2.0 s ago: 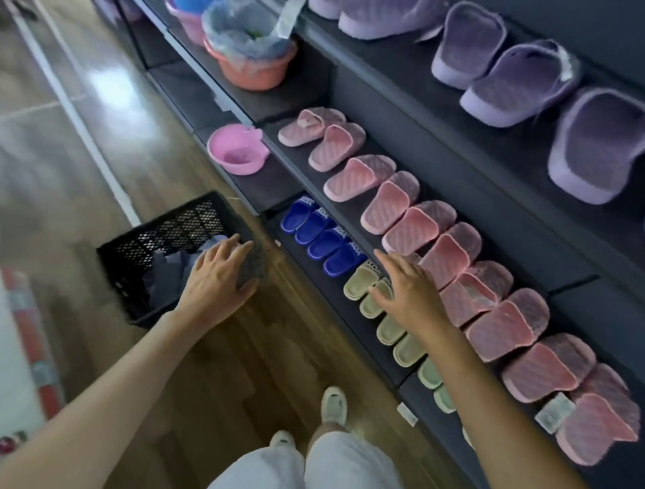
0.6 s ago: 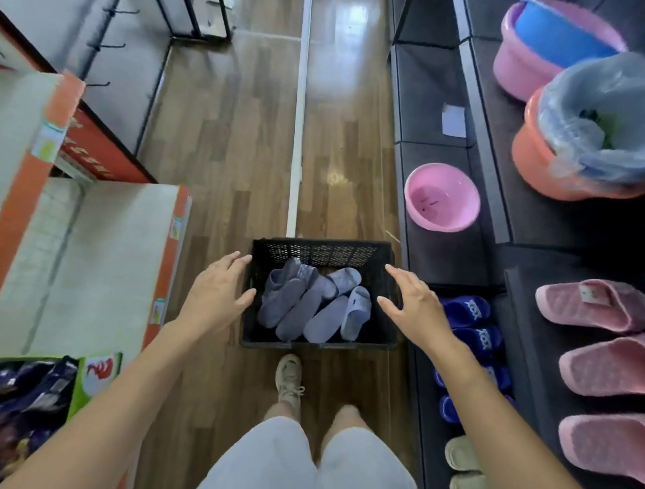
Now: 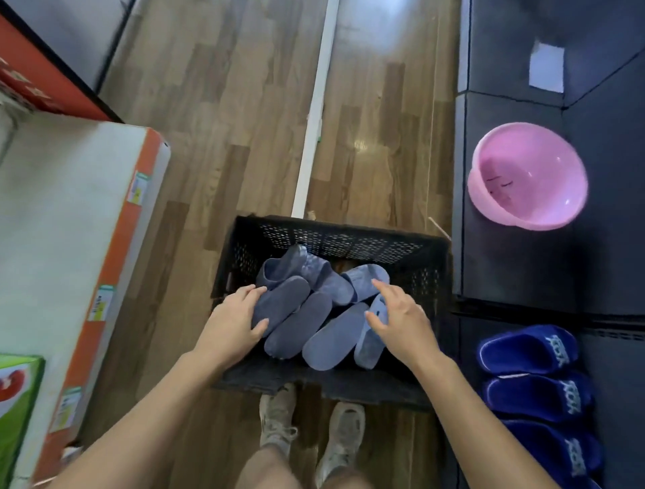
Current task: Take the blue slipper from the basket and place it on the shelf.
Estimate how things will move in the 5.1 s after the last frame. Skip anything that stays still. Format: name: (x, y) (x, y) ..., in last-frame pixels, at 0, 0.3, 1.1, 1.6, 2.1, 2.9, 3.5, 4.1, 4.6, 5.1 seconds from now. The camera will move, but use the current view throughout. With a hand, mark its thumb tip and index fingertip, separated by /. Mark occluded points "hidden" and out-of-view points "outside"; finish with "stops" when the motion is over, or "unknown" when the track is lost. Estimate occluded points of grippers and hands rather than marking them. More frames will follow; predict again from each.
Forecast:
light blue quilted slipper: (281, 302) (281, 302) (301, 284) (314, 328) (299, 340) (278, 336) (269, 351) (276, 327) (303, 332) outside
light blue slipper with tag: (299, 325) (299, 325) (299, 325) (299, 325) (299, 325) (311, 312) (318, 325) (367, 304) (596, 395) hidden
left hand: (268, 315)/(264, 281) (288, 302)/(284, 275) (300, 294)/(303, 283) (320, 347)/(316, 334) (288, 322)/(289, 327) (274, 314)/(270, 307) (266, 321)/(264, 316) (277, 298)/(270, 287) (355, 320)/(331, 262) unknown
right hand: (365, 307)/(372, 274) (339, 301)/(346, 278) (338, 293)/(332, 297) (334, 333)/(327, 325) (321, 345)/(316, 333) (318, 287)/(322, 296) (333, 332)/(336, 321) (391, 350)/(396, 319) outside/(588, 415) unknown

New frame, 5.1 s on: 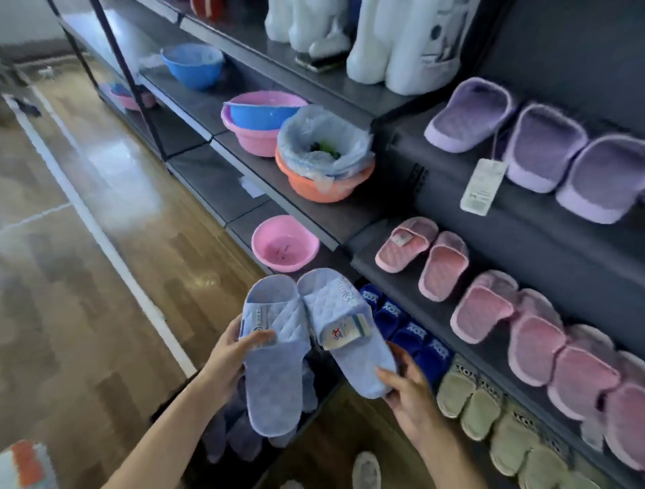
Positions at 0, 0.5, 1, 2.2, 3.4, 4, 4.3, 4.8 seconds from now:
light blue quilted slipper: (274, 353) (489, 433) outside outside outside outside stops
light blue slipper with tag: (347, 331) outside outside outside outside outside stops
left hand: (277, 339)/(273, 316) (560, 451)/(507, 384) outside outside outside outside outside outside
right hand: (364, 369)/(373, 345) outside outside outside outside outside outside outside

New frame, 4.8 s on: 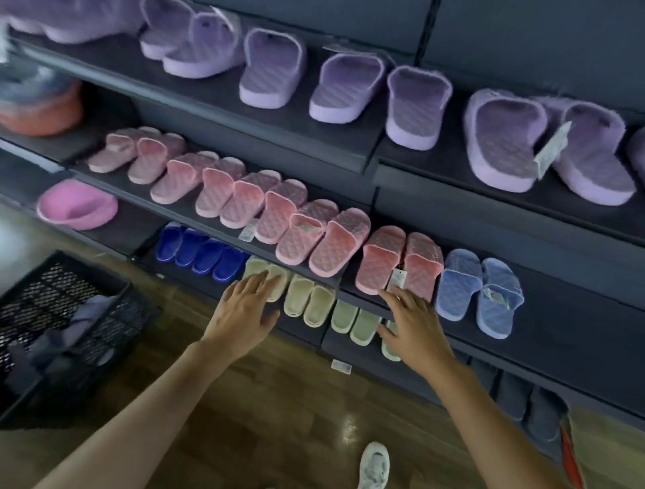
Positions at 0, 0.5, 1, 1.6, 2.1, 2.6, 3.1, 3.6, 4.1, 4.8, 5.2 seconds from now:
light blue quilted slipper: hidden hidden (110, 313) (110, 313) (110, 313) (110, 313) (110, 313) (87, 310) (56, 320) (51, 355) (41, 359)
left hand: (283, 307)/(283, 265) (46, 332)/(26, 297) outside outside outside outside (35, 364)/(20, 364) (42, 347)/(32, 346) (46, 331)/(46, 328) (40, 365)/(38, 360) (28, 367)/(30, 365)
right hand: (374, 319)/(379, 284) (210, 276)/(207, 243) (105, 221)/(94, 197) outside outside (54, 291)/(52, 286) (105, 316)/(105, 304) (78, 309)/(81, 307) (48, 303)/(46, 305) (82, 314)/(78, 307) (75, 306)/(80, 307)

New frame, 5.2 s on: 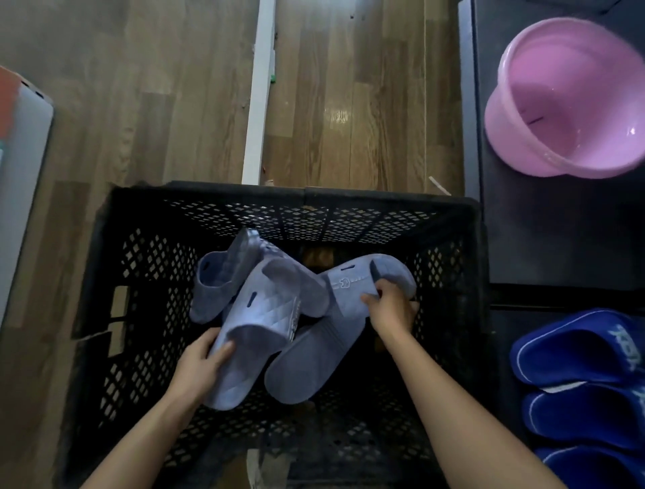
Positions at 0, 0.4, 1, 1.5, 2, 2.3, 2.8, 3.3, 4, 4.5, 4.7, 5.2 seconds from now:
light blue quilted slipper: (256, 331) (245, 351) outside hidden hidden hidden hidden hidden hidden hidden hidden hidden
light blue quilted slipper: (363, 284) (425, 301) hidden hidden hidden hidden hidden hidden hidden hidden hidden hidden
left hand: (233, 338)/(238, 329) (207, 367)/(219, 355) unknown
right hand: (365, 289)/(366, 293) (444, 304)/(448, 316) unknown

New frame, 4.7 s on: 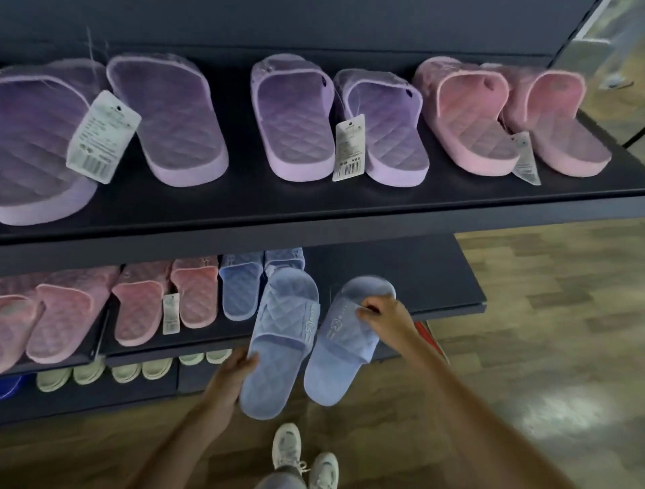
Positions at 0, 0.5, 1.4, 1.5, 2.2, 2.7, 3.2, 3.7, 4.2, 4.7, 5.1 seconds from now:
light blue quilted slipper: (280, 342) (289, 310) (368, 289) (379, 289) (362, 273) (362, 265) (362, 265) (362, 265) hidden hidden hidden
light blue quilted slipper: (348, 340) (336, 292) (327, 287) (328, 285) (324, 272) (324, 266) (324, 266) (324, 266) hidden hidden hidden
left hand: (263, 354)/(265, 356) (280, 316)/(286, 313) (337, 303)/(333, 287) (339, 326)/(333, 297) (326, 308)/(331, 283) (287, 325)/(283, 294) (135, 405)/(123, 358) outside unknown
right hand: (360, 308)/(365, 320) (343, 256)/(345, 256) (385, 274)/(382, 274) (394, 278)/(390, 272) (372, 269)/(385, 253) (371, 304)/(375, 275) (332, 331)/(334, 285) (83, 441)/(76, 376) outside outside unknown

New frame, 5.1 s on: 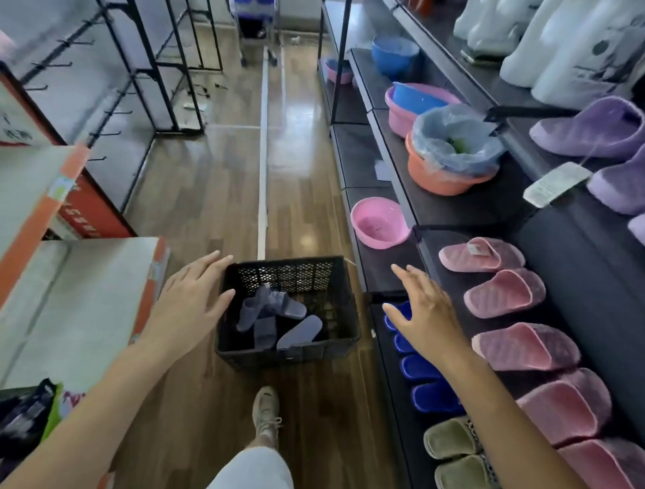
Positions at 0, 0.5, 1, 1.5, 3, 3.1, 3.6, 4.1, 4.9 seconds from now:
light blue quilted slipper: (299, 333) (299, 333) (299, 333) (295, 333) (297, 313) (302, 312) (315, 313) (298, 323) (287, 330)
light blue quilted slipper: (265, 332) (265, 332) (265, 332) (265, 332) (265, 332) (265, 332) (265, 332) (265, 332) (304, 329)
left hand: (231, 290)/(230, 255) (227, 235)/(228, 215) (257, 295)/(258, 283) (266, 320)/(266, 308) (273, 310)/(271, 303) (276, 304)/(273, 298) (305, 298)/(304, 303) (294, 324)/(289, 323) (274, 326)/(277, 320)
right hand: (383, 300)/(392, 259) (314, 232)/(321, 212) (305, 285)/(308, 271) (297, 331)/(288, 323) (298, 313)/(300, 302) (303, 314)/(306, 301) (315, 315)/(318, 302) (303, 318)/(302, 309) (300, 315)/(307, 307)

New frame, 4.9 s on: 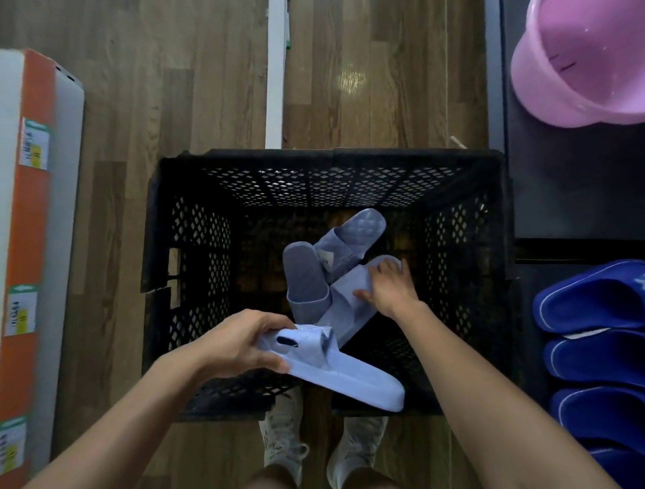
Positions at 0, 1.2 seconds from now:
light blue quilted slipper: (328, 365) (305, 442)
light blue quilted slipper: (358, 297) (470, 310)
left hand: (294, 363)/(303, 336) (239, 452)/(295, 385)
right hand: (354, 286)/(370, 262) (537, 370)/(575, 371)

